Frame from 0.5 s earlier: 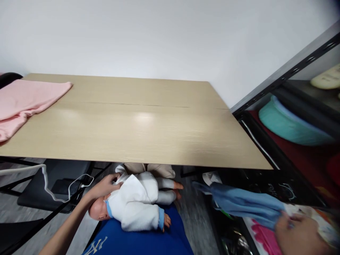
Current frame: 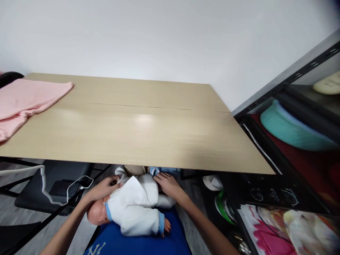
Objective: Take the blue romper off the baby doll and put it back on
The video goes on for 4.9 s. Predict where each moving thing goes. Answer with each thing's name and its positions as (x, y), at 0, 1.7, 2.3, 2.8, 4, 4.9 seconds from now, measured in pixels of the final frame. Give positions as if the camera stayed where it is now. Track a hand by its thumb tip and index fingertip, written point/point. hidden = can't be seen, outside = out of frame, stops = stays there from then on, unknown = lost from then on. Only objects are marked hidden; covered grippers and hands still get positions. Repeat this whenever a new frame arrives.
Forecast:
baby doll in white outfit: hidden hidden (149, 162) (151, 140) (150, 117) (149, 118)
right hand: (162, 182)/(155, 179) (201, 198)/(177, 165) (165, 154)/(169, 140) (165, 128)/(166, 125) (164, 119)/(169, 117) (165, 121)/(169, 119)

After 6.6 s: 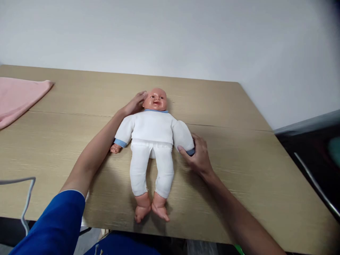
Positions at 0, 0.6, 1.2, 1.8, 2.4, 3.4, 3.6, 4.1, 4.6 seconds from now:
blue romper: outside outside (167, 224) (165, 230) outside outside outside outside outside
left hand: (147, 92)/(150, 95) outside (156, 219)/(153, 199) (138, 234)/(139, 219) outside outside outside outside outside
right hand: (180, 146)/(186, 136) (214, 190)/(208, 175) (159, 235)/(158, 232) (178, 217)/(179, 214) outside outside outside outside outside

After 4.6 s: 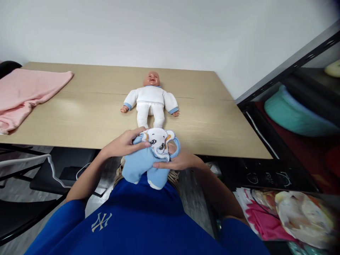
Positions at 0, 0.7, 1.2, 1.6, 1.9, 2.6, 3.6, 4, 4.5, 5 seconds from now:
blue romper: (151, 157) (150, 162) (153, 162) (153, 144) (153, 143) (153, 140) (150, 130) (152, 129) (153, 131) (157, 125)
left hand: (150, 147)/(146, 143) (133, 178)/(142, 168) (141, 152)/(146, 151) (146, 140)/(144, 137) (146, 142)/(140, 138) (140, 139)/(140, 134) (136, 124)/(137, 121) (136, 126)/(136, 125) (134, 117)/(132, 119) (157, 119)/(155, 116)
right hand: (152, 165)/(151, 157) (155, 164)/(143, 152) (159, 169)/(142, 154) (147, 140)/(142, 133) (149, 136)/(143, 132) (150, 139)/(144, 133) (147, 130)/(144, 121) (157, 126)/(155, 120) (160, 131)/(166, 131) (158, 125)/(157, 127)

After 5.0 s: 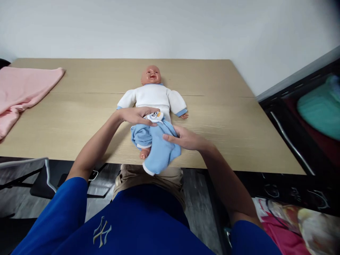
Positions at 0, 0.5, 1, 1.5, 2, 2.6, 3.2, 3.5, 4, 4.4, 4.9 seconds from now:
blue romper: (158, 141) (163, 137) (166, 134) (166, 134) (168, 139) (168, 147) (166, 142) (166, 139) (164, 132) stops
left hand: (159, 130)/(156, 124) (163, 137)/(161, 136) (164, 133)/(166, 129) (167, 145)/(172, 137) (174, 138)/(172, 135) (162, 145)/(167, 135) (165, 141)/(168, 129) (164, 139)/(169, 127) (165, 138)/(165, 132) (170, 141)/(164, 131) (150, 136)/(146, 131)
right hand: (160, 137)/(159, 136) (173, 134)/(167, 136) (178, 134)/(170, 138) (172, 136)/(174, 126) (174, 139)/(175, 131) (176, 151)/(178, 149) (175, 145)/(181, 137) (176, 144)/(183, 134) (175, 137)/(177, 132) (178, 132)/(179, 132) (175, 125)/(177, 123)

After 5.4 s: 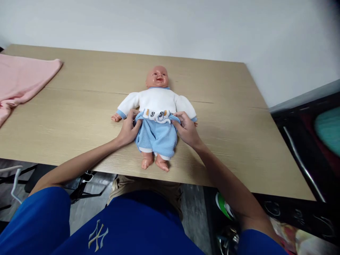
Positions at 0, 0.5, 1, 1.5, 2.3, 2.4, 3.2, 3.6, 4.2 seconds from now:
blue romper: (157, 133) (157, 128) (158, 131) (158, 128) (159, 123) (157, 124) (156, 120) (157, 122) (157, 124)
left hand: (143, 118)/(141, 117) (147, 113)/(143, 114) (143, 117)/(140, 121) (145, 112)/(139, 113) (140, 101)/(138, 105) (141, 102)/(139, 106) (139, 106)/(139, 109) (136, 103)/(137, 108) (136, 100)/(134, 106)
right hand: (170, 120)/(172, 119) (172, 109)/(172, 111) (173, 116)/(174, 119) (173, 114)/(176, 118) (177, 106)/(176, 108) (176, 109)/(173, 110) unknown

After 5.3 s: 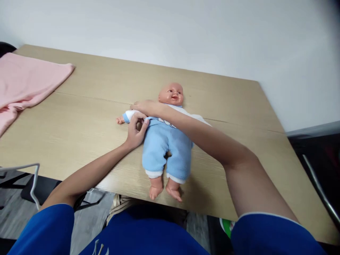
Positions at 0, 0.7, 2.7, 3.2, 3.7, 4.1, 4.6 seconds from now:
left hand: (148, 119)/(146, 121) (143, 129)/(142, 125) unknown
right hand: (135, 113)/(133, 110) (154, 110)/(142, 106) (165, 109)/(169, 105) (171, 109)/(174, 104) (173, 108)/(176, 104) (172, 108)/(175, 105) (175, 117)/(178, 110)

